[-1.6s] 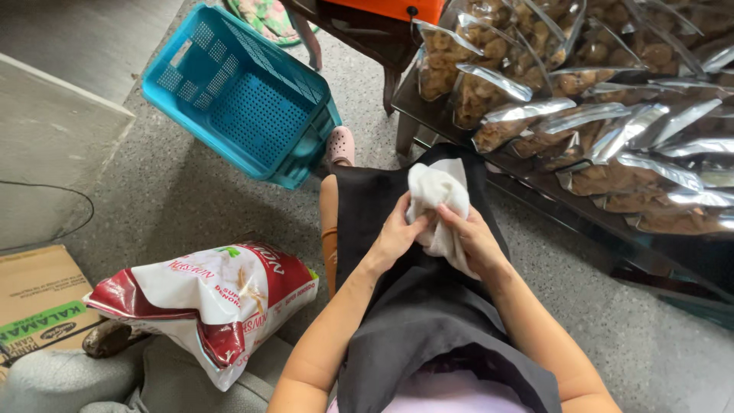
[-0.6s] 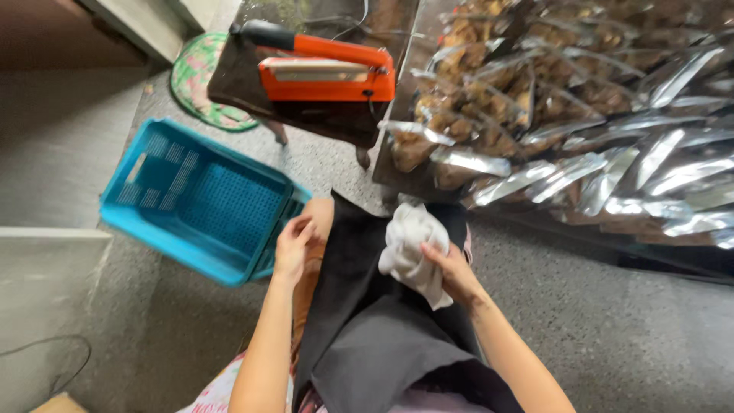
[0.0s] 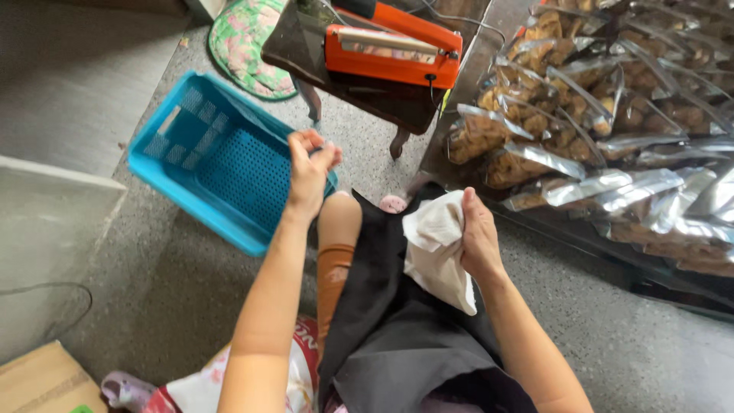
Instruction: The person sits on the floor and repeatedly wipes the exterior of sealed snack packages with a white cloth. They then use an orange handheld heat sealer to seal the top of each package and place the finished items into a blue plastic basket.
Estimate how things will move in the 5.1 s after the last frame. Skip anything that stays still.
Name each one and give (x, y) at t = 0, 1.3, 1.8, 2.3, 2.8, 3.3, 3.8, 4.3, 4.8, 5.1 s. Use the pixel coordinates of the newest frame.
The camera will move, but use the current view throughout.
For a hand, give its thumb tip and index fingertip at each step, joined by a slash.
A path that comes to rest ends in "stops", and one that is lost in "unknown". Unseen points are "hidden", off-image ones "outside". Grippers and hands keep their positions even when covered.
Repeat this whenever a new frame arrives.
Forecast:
white cloth: (439, 244) outside (248, 34) (125, 50) (111, 180) (154, 187) (150, 190) (154, 198) (166, 188) (251, 146)
black power cord with plug: (487, 25) outside outside outside outside outside outside outside (18, 201) (89, 172)
left hand: (324, 144)/(319, 141) outside outside outside outside outside outside outside (70, 164)/(77, 165) (156, 94)/(194, 103)
right hand: (471, 190)/(445, 198) outside (228, 13)/(226, 9) (84, 24)/(79, 19) (107, 156)/(113, 154) (133, 179)/(144, 177) (136, 181)/(145, 180) (138, 183)/(146, 180) (161, 169)/(166, 165) (255, 122)/(262, 123)

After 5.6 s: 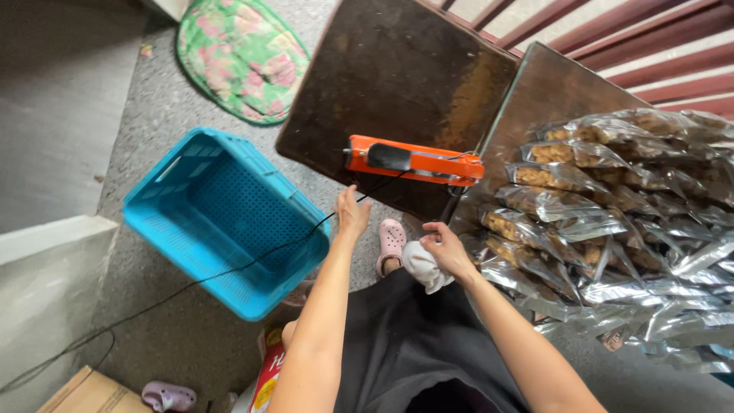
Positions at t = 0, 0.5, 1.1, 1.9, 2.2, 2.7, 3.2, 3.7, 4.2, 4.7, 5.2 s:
white cloth: (424, 265) (418, 248) (453, 207) (449, 212) (452, 212) (456, 204) (472, 187) (478, 180) (467, 194) (481, 197) (413, 266)
orange heat sealer: (414, 162) (414, 162) (412, 163) (415, 169) (415, 166) (411, 162) (418, 149) (423, 141) (424, 145) (422, 152) (422, 152)
black power cord with plug: (281, 247) (278, 221) (248, 196) (225, 233) (270, 198) (260, 213) (241, 244) (241, 237) (246, 256) (258, 271) (258, 271)
left hand: (367, 202)/(352, 183) (352, 167)/(351, 163) (347, 138)/(347, 134) (378, 127)/(379, 122) (424, 128)/(422, 125) (318, 152)/(314, 148) (320, 174)/(322, 166) (316, 169)/(319, 161) (310, 233)/(313, 235) (324, 237)/(326, 229) (350, 200)/(343, 194)
right hand: (421, 242)/(423, 229) (432, 226)/(449, 210) (465, 184)/(467, 164) (469, 192)/(466, 172) (470, 190)/(465, 169) (470, 176)/(468, 159) (470, 156)/(475, 140) (483, 153)/(479, 136) (472, 169)/(480, 156) (482, 174)/(504, 130) (407, 283)/(411, 270)

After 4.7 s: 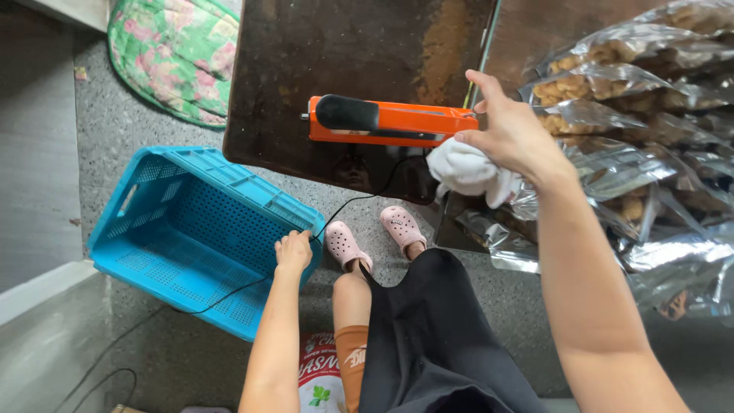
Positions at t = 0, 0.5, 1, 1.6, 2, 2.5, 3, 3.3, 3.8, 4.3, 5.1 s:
white cloth: (468, 170) (406, 263) (429, 273) (437, 261) (420, 242) (433, 207) (428, 183) (429, 186) (416, 235) (409, 235) (415, 228)
orange heat sealer: (392, 122) (392, 122) (392, 122) (392, 122) (392, 122) (392, 122) (394, 134) (394, 147) stops
green plastic stool: hidden hidden (367, 327) (356, 313) hidden hidden hidden hidden hidden hidden (347, 313)
left hand: (308, 243)/(309, 232) (325, 197)/(318, 191) (378, 336)/(376, 335) (387, 312)/(386, 313) (360, 299)/(359, 299) (320, 142)/(290, 116) (331, 158)/(307, 130) (337, 175)/(308, 150) (323, 164)/(300, 144) (324, 165)/(295, 145) (312, 155)/(308, 143)
right hand: (464, 139)/(483, 74) (403, 284)/(406, 267) (429, 265)/(426, 251) (436, 247)/(432, 232) (426, 225)/(427, 210) (451, 185)/(487, 155) (441, 162)/(472, 129) (442, 163)/(471, 132) (426, 230)/(432, 199) (411, 207)/(405, 172) (415, 213)/(415, 184)

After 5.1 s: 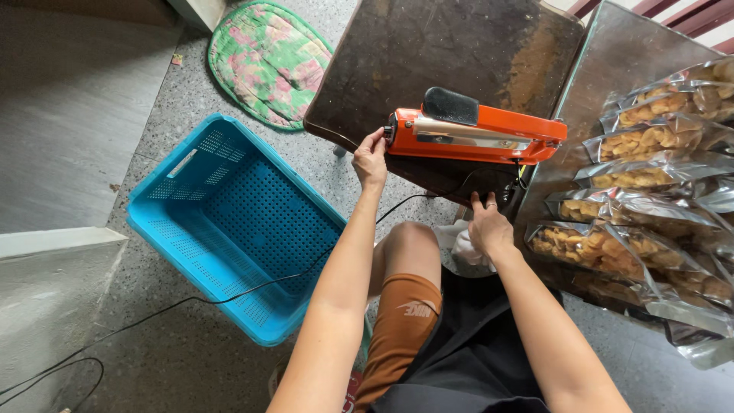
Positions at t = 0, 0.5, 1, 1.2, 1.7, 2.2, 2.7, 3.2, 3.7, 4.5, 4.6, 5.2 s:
white cloth: (464, 245) (463, 240) (463, 240) (462, 240) (467, 246) (442, 210) (379, 22) (396, 53) stops
black power cord with plug: (247, 291) (247, 291) (247, 291) (247, 291) (247, 291) (247, 291) (247, 291) (247, 291) (247, 291) (245, 236) (251, 240) (260, 256)
blue plastic basket: (239, 227) (239, 227) (239, 227) (239, 227) (239, 227) (239, 227) (239, 227) (239, 227) (248, 226) (261, 230) (262, 235) (259, 237)
left hand: (382, 138)/(381, 127) (383, 137)/(381, 127) (382, 131)/(379, 125) (382, 129)/(381, 124) (370, 140)/(360, 131) (443, 227)/(438, 194) (371, 2)/outside (326, 180)/(321, 169) (318, 276)/(313, 277) (288, 265)/(272, 258) (327, 261)/(319, 245) (343, 236)/(339, 220)
right hand: (472, 223)/(477, 194) (472, 225)/(476, 193) (472, 227)/(477, 194) (471, 227)/(476, 193) (471, 221)/(474, 193) (494, 209)/(485, 194) (521, 309)/(513, 296) (488, 273)/(480, 261) (426, 259)/(419, 249) (410, 207)/(404, 192) (409, 213)/(404, 198) (460, 238)/(458, 225)

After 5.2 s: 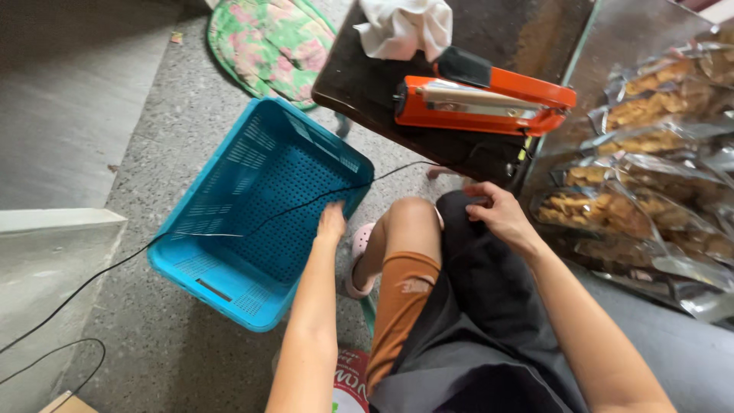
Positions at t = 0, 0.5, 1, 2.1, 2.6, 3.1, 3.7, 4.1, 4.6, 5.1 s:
clear snack pouch: (587, 213) (587, 213) (598, 210) (477, 181) (463, 176) (452, 158) (454, 160) (453, 165) (456, 165) (459, 164)
left hand: (348, 211)/(343, 196) (571, 208)/(595, 176) (611, 216)/(636, 211) (395, 230)/(391, 227) (315, 256)/(317, 253) (490, 3)/outside (461, 27)/(449, 19) (457, 30)/(445, 34) (454, 30)/(444, 39) (456, 31)/(446, 41)
right hand: (468, 205)/(465, 193) (562, 246)/(553, 232) (674, 239)/(702, 216) (515, 195)/(512, 176) (506, 175)/(491, 173) (493, 140)/(479, 146) (498, 131)/(481, 143) (494, 135)/(481, 145) (498, 131)/(482, 141) (501, 129)/(480, 140)

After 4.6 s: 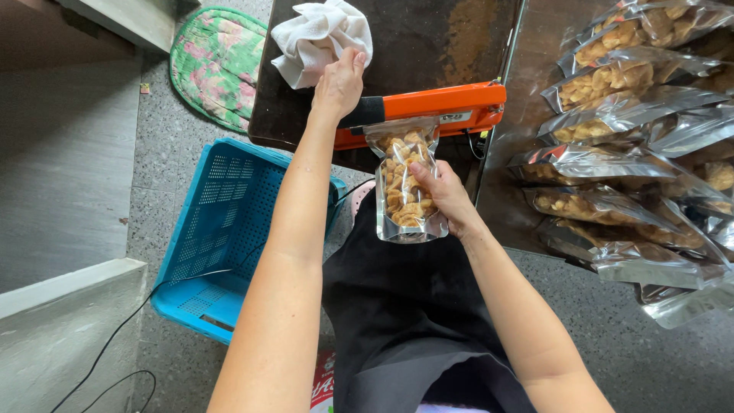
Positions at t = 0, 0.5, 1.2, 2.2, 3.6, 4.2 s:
clear snack pouch: (407, 180) (408, 181) (407, 181) (407, 180) (407, 181) (413, 214)
left hand: (361, 52)/(359, 60) (363, 53)/(361, 61) (363, 53)/(361, 59) (362, 51)/(361, 59) (363, 53)/(361, 58) (419, 81)/(418, 72)
right hand: (415, 162)/(410, 167) (413, 161)/(402, 170) (415, 161)/(411, 168) (416, 162)/(411, 168) (413, 166)/(418, 156) (421, 214)/(431, 188)

